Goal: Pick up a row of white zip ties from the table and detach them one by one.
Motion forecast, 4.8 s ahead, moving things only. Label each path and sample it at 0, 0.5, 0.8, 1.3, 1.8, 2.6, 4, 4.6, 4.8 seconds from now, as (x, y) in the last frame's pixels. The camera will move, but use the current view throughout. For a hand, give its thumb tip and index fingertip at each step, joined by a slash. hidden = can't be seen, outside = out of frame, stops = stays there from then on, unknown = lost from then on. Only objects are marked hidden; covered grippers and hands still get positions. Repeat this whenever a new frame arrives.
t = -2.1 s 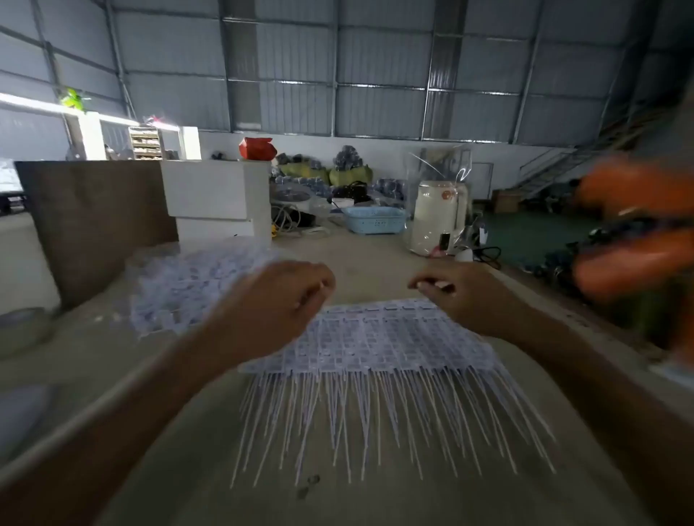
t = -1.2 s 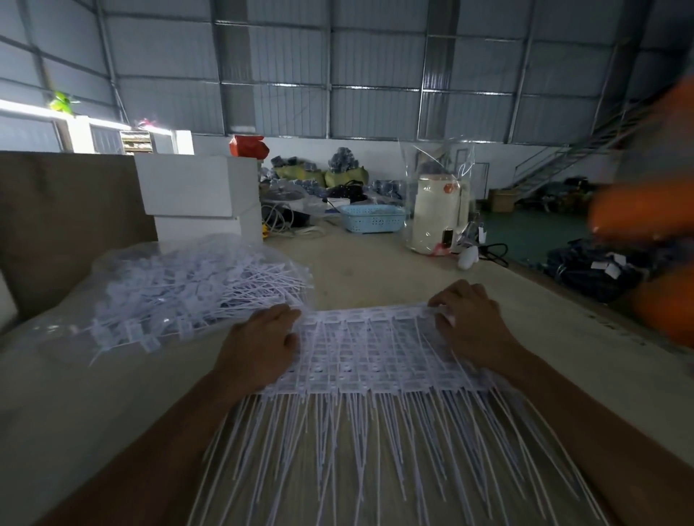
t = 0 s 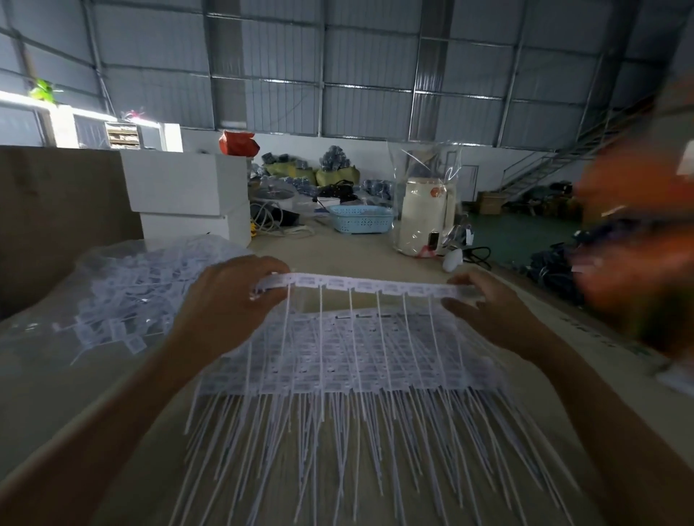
row of white zip ties: (360, 285) (321, 332) (308, 318) (297, 353) (238, 361) (219, 377) (218, 392) (219, 374) (227, 372)
left hand: (284, 285)/(286, 270) (224, 338)/(237, 327) (206, 321)/(225, 302) (224, 318)/(251, 303) (348, 332)/(346, 315) (336, 348)/(337, 341) (351, 335)/(350, 357) (341, 338)/(347, 310) (347, 340)/(360, 305)
right hand: (443, 299)/(446, 289) (419, 325)/(410, 326) (412, 318)/(401, 315) (390, 342)/(378, 337) (383, 323)/(369, 321) (367, 338)/(359, 335) (372, 317)/(367, 321) (391, 306)/(378, 317) (362, 330)/(369, 355)

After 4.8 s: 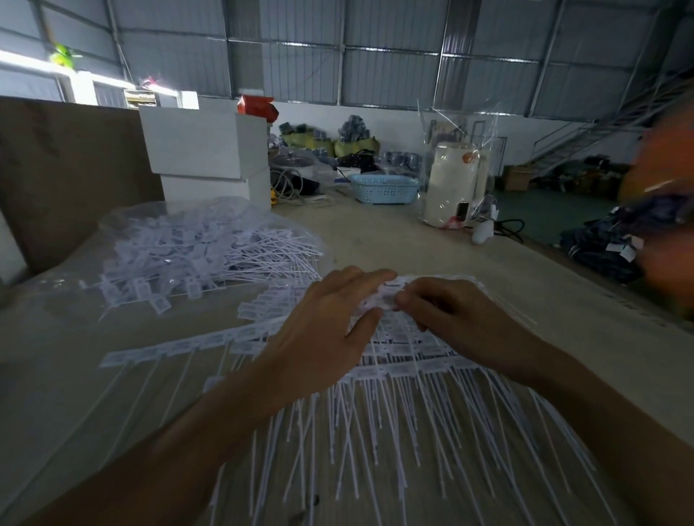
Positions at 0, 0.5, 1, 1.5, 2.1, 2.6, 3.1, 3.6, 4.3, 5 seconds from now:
row of white zip ties: (255, 331) (236, 353) (236, 353) (242, 345) (252, 329) (254, 327) (255, 331) (263, 328) (256, 322) (245, 348)
bunch of white zip ties: hidden hidden hidden (440, 328) (418, 269) (426, 274) (442, 336) (435, 328) (431, 281) (429, 279)
left hand: (381, 304)/(396, 267) (385, 337)/(394, 326) (380, 322)/(392, 317) (381, 315)/(377, 304) (361, 298)/(370, 310) (376, 296)/(379, 298) (389, 305)/(382, 288) (381, 309)/(392, 283) (372, 300)/(373, 289) (363, 294)/(370, 312)
right hand: (399, 293)/(405, 321) (390, 326)/(394, 357) (394, 306)/(386, 330) (409, 290)/(405, 312) (400, 294)/(398, 296) (415, 274)/(413, 284) (417, 302)/(396, 321) (402, 289)/(395, 308) (401, 289)/(397, 291) (398, 293)/(396, 295)

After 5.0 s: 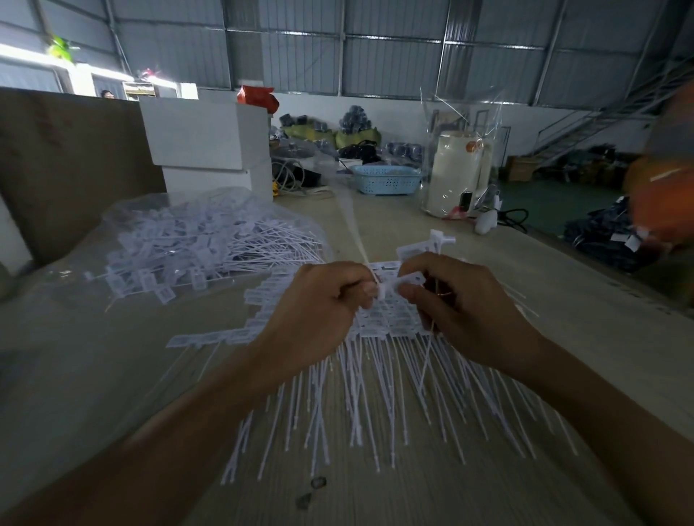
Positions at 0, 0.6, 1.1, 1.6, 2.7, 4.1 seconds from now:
row of white zip ties: (252, 335) (284, 322) (268, 320) (372, 298) (391, 286) (366, 278)
bunch of white zip ties: (434, 266) (479, 262) (443, 316) (443, 303) (431, 291) (430, 301)
left hand: (367, 282)/(374, 300) (408, 305)/(422, 288) (384, 296)/(392, 260) (388, 305)/(389, 280) (383, 282)/(389, 304) (376, 280)/(377, 263)
right hand: (403, 281)/(400, 283) (465, 243)/(451, 242) (411, 264)/(389, 282) (415, 264)/(410, 281) (417, 259)/(405, 276) (408, 264)/(413, 295)

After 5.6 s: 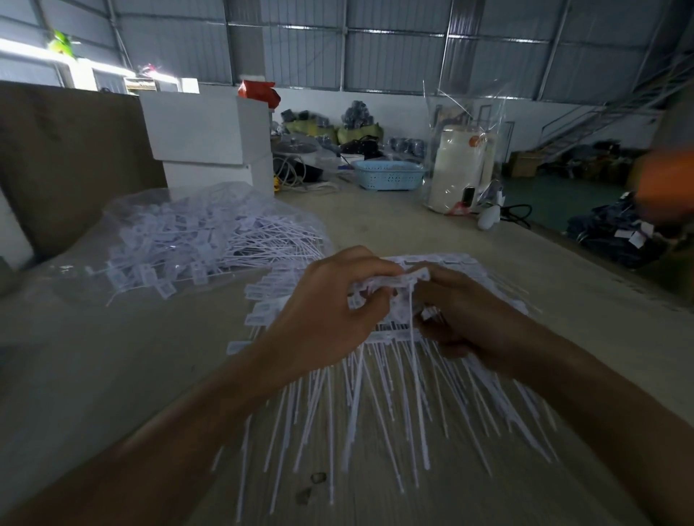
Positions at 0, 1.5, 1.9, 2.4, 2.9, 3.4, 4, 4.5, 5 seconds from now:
row of white zip ties: (380, 283) (384, 272) (369, 278) (365, 287) (376, 267) (389, 270) (389, 278) (404, 303) (397, 302)
bunch of white zip ties: (432, 314) (429, 281) (429, 280) (418, 285) (439, 267) (437, 269) (439, 266) (513, 245) (485, 249)
left hand: (388, 283)/(403, 266) (375, 268)/(381, 266) (384, 274)/(388, 270) (394, 293)/(379, 282) (376, 270)/(380, 254) (381, 273)/(386, 263) (379, 275)/(389, 290) (419, 301)/(432, 297) (412, 298)/(422, 292)
right hand: (406, 279)/(402, 302) (405, 260)/(408, 277) (406, 255)/(407, 278) (389, 278)/(377, 280) (418, 257)/(420, 261) (413, 258)/(422, 274) (407, 259)/(420, 270) (499, 211)/(490, 223) (445, 260)/(442, 213)

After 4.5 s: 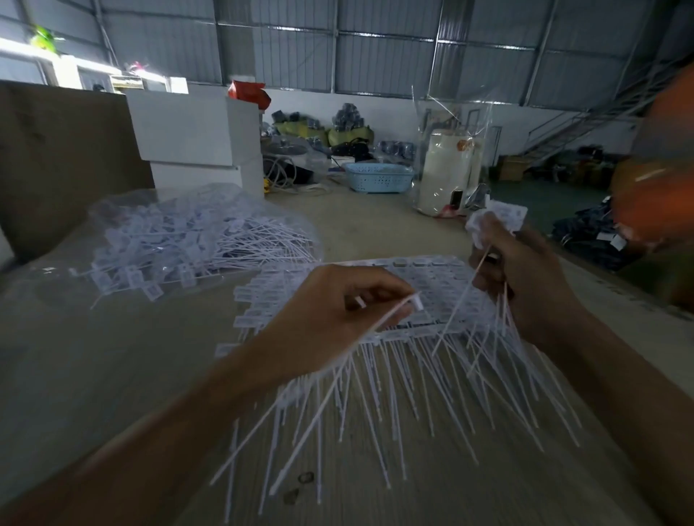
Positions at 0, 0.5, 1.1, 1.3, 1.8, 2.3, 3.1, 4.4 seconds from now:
row of white zip ties: (390, 306) (384, 305) (384, 306) (382, 303) (367, 283) (362, 284) (376, 278) (365, 272)
bunch of white zip ties: (497, 249) (470, 253) (469, 256) (477, 245) (462, 242) (425, 257) (419, 259) (451, 251)
left hand: (405, 304)/(417, 301) (399, 301)/(408, 295) (395, 299)/(405, 292) (393, 293)/(403, 289) (382, 276)/(397, 260) (380, 282)/(388, 262) (361, 276)/(371, 288) (375, 279)/(384, 223)
right hand: (483, 216)/(475, 228) (431, 264)/(428, 218) (433, 244)/(414, 265) (449, 234)/(417, 224) (437, 232)/(413, 264) (391, 266)/(400, 308) (398, 260)/(414, 310) (402, 249)/(404, 284)

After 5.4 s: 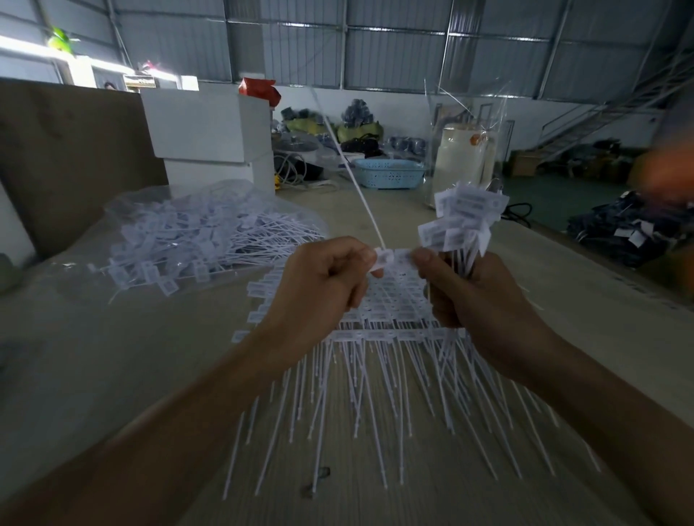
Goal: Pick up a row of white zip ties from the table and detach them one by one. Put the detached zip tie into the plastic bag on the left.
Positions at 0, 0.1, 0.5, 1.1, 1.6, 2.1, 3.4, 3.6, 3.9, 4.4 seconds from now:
bunch of white zip ties: (462, 244) (463, 243) (455, 243) (461, 244) (442, 259) (440, 258) (365, 263) (352, 262) (313, 248) (354, 233)
left hand: (366, 249)/(378, 273) (370, 249)/(391, 255) (372, 247)/(394, 246) (389, 269)/(397, 258) (383, 250)/(381, 238) (395, 250)/(395, 215) (379, 229)/(377, 219) (357, 225)/(355, 220) (312, 211)/(306, 209) (356, 199)/(329, 178)
right hand: (417, 253)/(431, 287) (422, 248)/(443, 285) (423, 246)/(418, 286) (432, 232)/(434, 282) (415, 250)/(376, 279) (413, 243)/(391, 273) (360, 299)/(363, 323) (358, 310)/(349, 324) (375, 286)/(372, 311) (407, 272)/(415, 305)

